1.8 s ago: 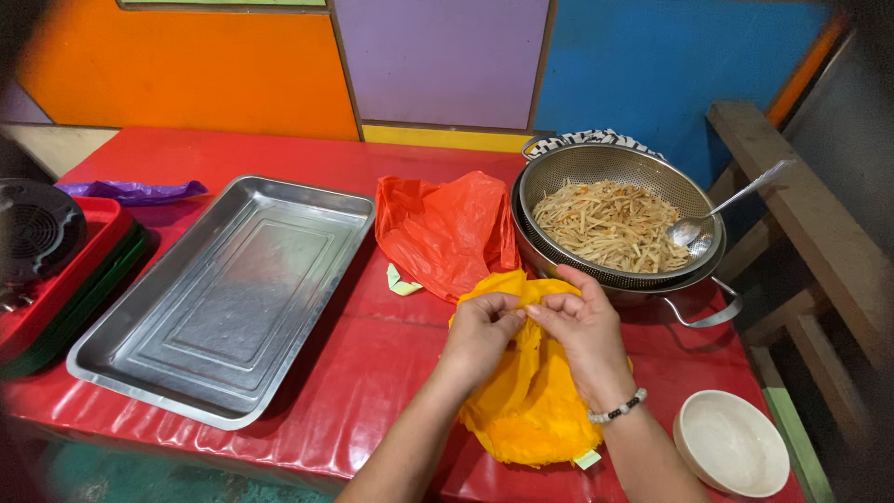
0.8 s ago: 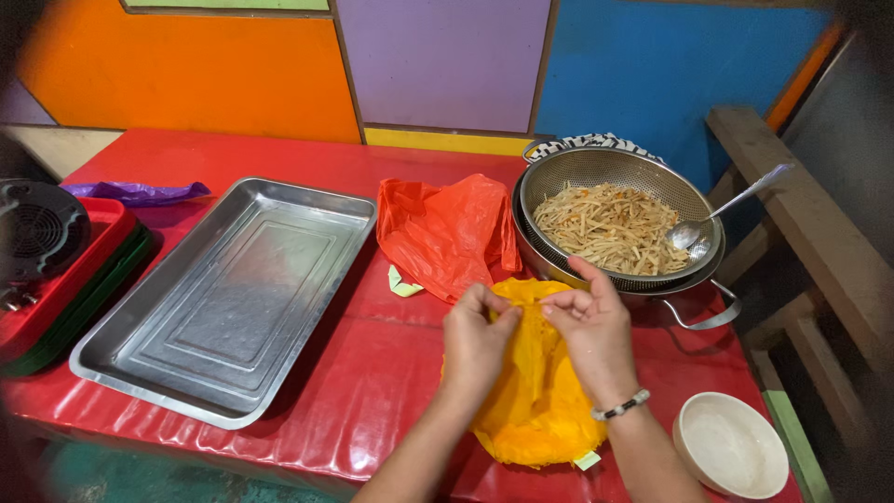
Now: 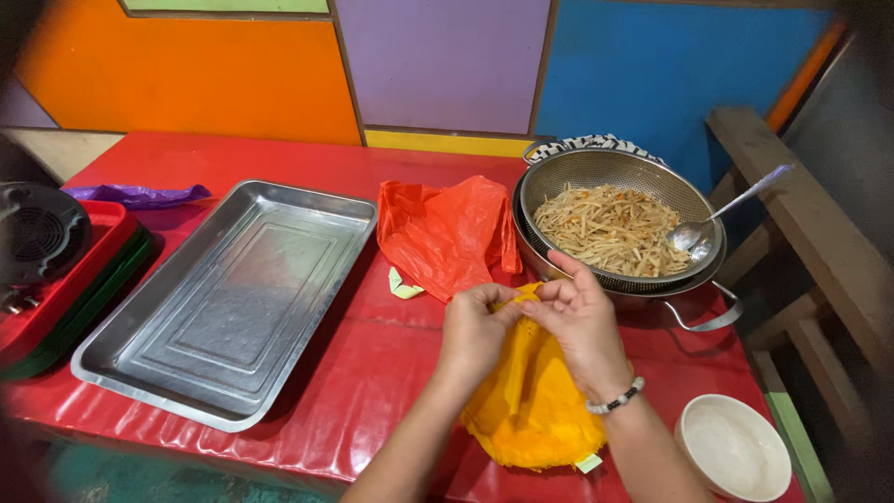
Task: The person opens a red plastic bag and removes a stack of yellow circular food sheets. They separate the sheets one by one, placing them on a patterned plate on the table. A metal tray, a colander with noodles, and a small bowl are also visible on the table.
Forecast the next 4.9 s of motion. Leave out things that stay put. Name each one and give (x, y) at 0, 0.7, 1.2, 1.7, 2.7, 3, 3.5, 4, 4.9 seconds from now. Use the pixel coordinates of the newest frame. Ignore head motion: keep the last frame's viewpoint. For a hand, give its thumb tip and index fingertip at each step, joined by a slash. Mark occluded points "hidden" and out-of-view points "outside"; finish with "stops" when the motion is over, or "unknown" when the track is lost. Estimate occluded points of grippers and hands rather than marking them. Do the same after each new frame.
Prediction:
yellow round food sheet: hidden hidden hidden hidden (498, 306) (483, 307) (458, 302) (429, 309) (432, 326)
yellow round food sheet: (528, 352) (541, 334) (539, 327) (538, 319) (542, 306) (555, 303) (571, 304) (583, 313) (549, 359)
left hand: (518, 303)/(517, 300) (518, 270)/(513, 267) (511, 261)/(518, 278) (508, 264)/(495, 273) (481, 247)/(486, 265) (455, 252)/(456, 271) (413, 258)/(418, 268) (371, 266)/(376, 277) (422, 268)/(451, 271)
right hand: (528, 304)/(547, 255) (557, 272)/(576, 225) (555, 269)/(578, 216) (564, 265)/(574, 230) (566, 257)/(563, 277) (596, 270)/(593, 292) (637, 278)/(624, 289) (666, 285)/(650, 287) (449, 245)/(464, 268)

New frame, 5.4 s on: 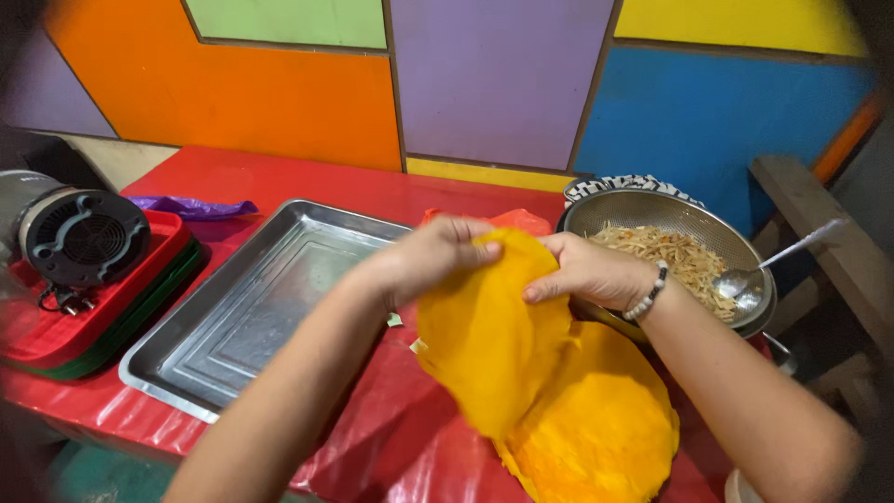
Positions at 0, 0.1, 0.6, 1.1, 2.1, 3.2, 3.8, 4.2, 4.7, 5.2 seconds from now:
yellow round food sheet: (489, 328) (476, 290) (492, 221) (508, 266) (545, 281) stops
yellow round food sheet: (598, 398) (598, 398) (598, 398) (598, 398) (585, 357) (564, 349) (566, 347) (563, 345) (565, 344) (600, 363)
left hand: (493, 248)/(511, 256) (476, 213)/(490, 221) (458, 270)/(474, 266) (455, 315)/(464, 304) (526, 307)/(507, 304) (604, 382)/(598, 383) (600, 368)/(596, 369) (609, 378)/(603, 381) (601, 371)/(590, 372) (596, 350)/(580, 363)
right hand: (524, 294)/(497, 272) (529, 265)/(503, 247) (528, 263)/(518, 258) (550, 309)/(543, 304) (653, 382)/(632, 361) (617, 401)/(626, 365) (622, 404)/(622, 370) (625, 382)/(617, 369) (617, 376)/(611, 369) (632, 345)/(618, 325)

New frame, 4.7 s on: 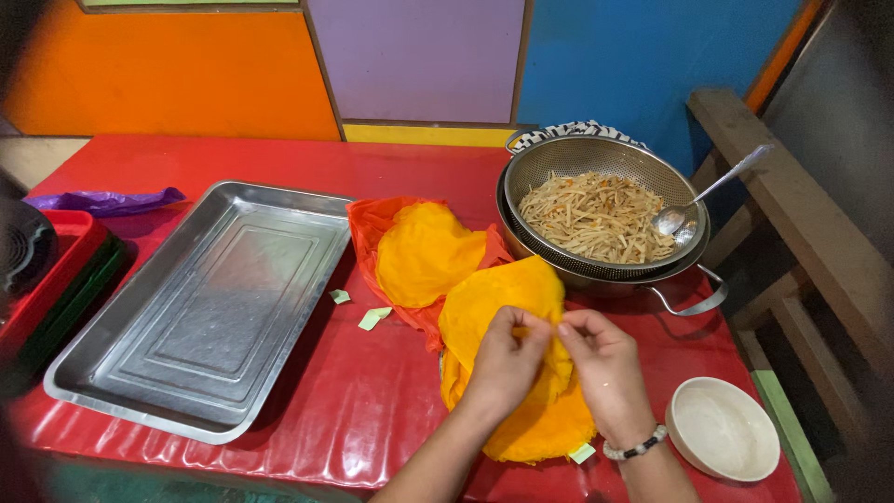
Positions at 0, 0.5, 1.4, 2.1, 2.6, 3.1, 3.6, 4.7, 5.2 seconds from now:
yellow round food sheet: (508, 305) (539, 319) (521, 323) (504, 331) (457, 322) (391, 315) (521, 286) (525, 319) (523, 321)
yellow round food sheet: hidden hidden hidden hidden (556, 334) (546, 346) (543, 406) stops
left hand: (545, 326)/(536, 329) (536, 308)/(521, 322) (461, 287)/(446, 280) (491, 282)/(481, 260) (426, 256)/(419, 264) (330, 270)/(327, 266) (504, 345)/(522, 305) (526, 368)/(525, 350) (541, 356)/(540, 347)
right hand: (562, 329)/(557, 323) (570, 297)/(558, 279) (587, 278)/(566, 270) (534, 287)/(532, 283) (597, 285)/(579, 280) (606, 311)/(609, 312) (599, 311)/(574, 314) (586, 352)/(591, 325) (562, 364)/(579, 319)

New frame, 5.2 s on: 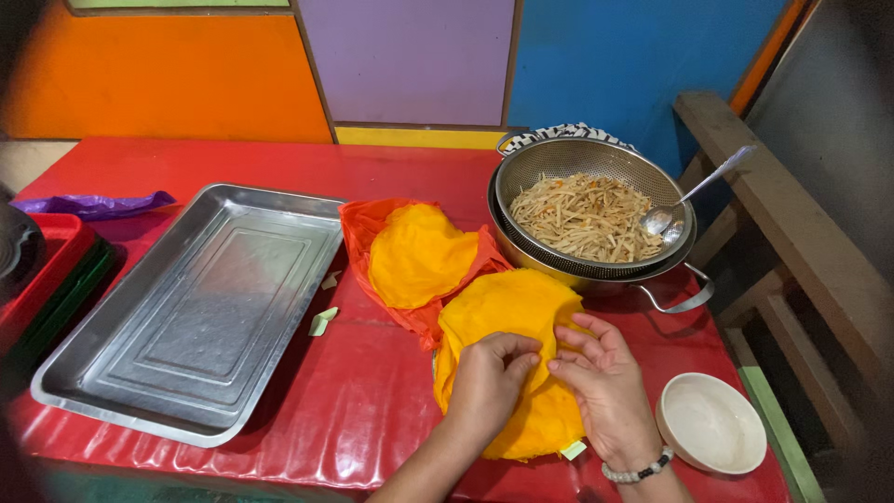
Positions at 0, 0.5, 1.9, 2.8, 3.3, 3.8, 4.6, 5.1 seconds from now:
yellow round food sheet: (517, 321) (516, 321) (522, 297) (500, 282) (506, 284) (517, 286) (529, 287) (525, 300)
left hand: (534, 356)/(533, 347) (530, 349)/(526, 347) (494, 277)/(497, 284) (470, 245)/(466, 246) (472, 240)/(468, 239) (503, 239)/(489, 232) (496, 239)/(484, 226) (495, 257)/(498, 240)
right hand: (556, 364)/(573, 318) (550, 353)/(567, 313) (546, 287)/(533, 270) (511, 247)/(504, 235) (516, 249)/(507, 234) (514, 246)/(503, 236) (532, 241)/(519, 232) (528, 250)/(518, 237)

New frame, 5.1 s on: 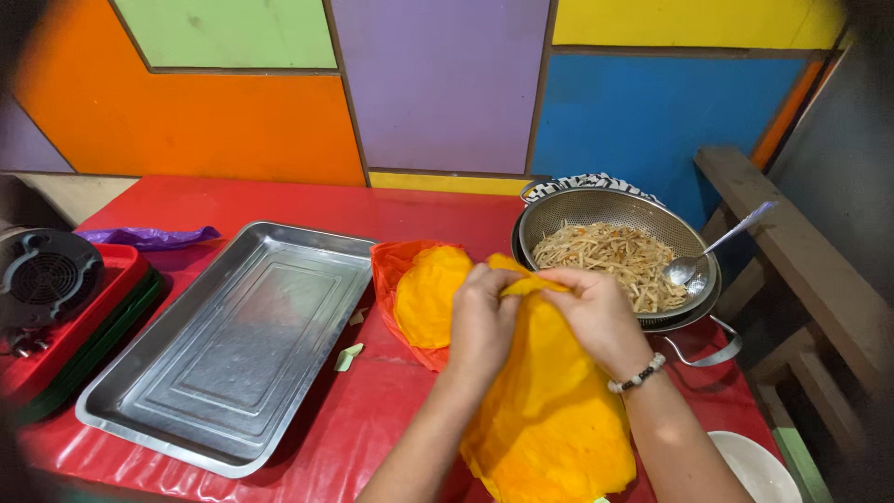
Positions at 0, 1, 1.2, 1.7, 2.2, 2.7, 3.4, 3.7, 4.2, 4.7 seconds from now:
yellow round food sheet: (542, 338) (537, 337) (542, 339) (568, 342) (576, 375) (573, 358) (556, 377) stops
yellow round food sheet: hidden hidden hidden (472, 320) (437, 296) (452, 299) (445, 295) stops
left hand: (513, 296)/(517, 279) (492, 278)/(491, 278) (515, 281)/(516, 281) (440, 263)/(438, 278) (423, 237)/(424, 256) (434, 269)/(414, 251) (515, 343)/(517, 326) (572, 391)/(576, 385) (574, 375)/(570, 384) (570, 373)/(566, 375)
right hand: (545, 290)/(536, 277) (554, 280)/(544, 280) (540, 284)/(530, 281) (609, 296)/(594, 302) (614, 319)/(602, 315) (578, 311)/(554, 309) (601, 389)/(603, 349) (607, 380)/(612, 350) (590, 379)/(612, 339) (593, 375)/(609, 340)

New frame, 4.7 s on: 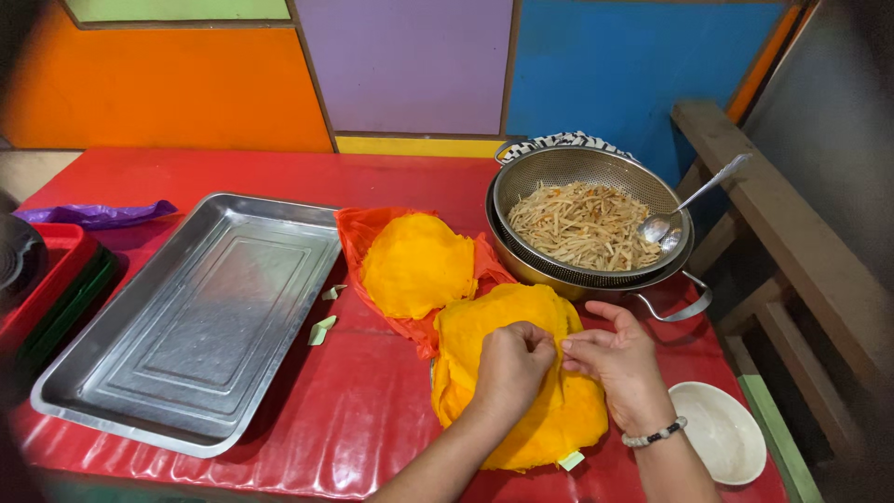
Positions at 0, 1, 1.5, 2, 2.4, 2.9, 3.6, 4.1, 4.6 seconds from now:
left hand: (547, 341)/(543, 342) (550, 329)/(554, 339) (549, 332)/(551, 341) (552, 302)/(541, 301) (530, 283)/(512, 258) (579, 389)/(553, 364) (537, 354)/(534, 336) (548, 352)/(538, 333) (554, 329)/(539, 319)
right hand: (570, 341)/(586, 306) (576, 328)/(597, 295) (574, 331)/(597, 298) (544, 357)/(543, 319) (590, 325)/(575, 296) (585, 341)/(594, 316) (560, 359)/(566, 324) (560, 355)/(577, 322) (566, 337)/(571, 303)

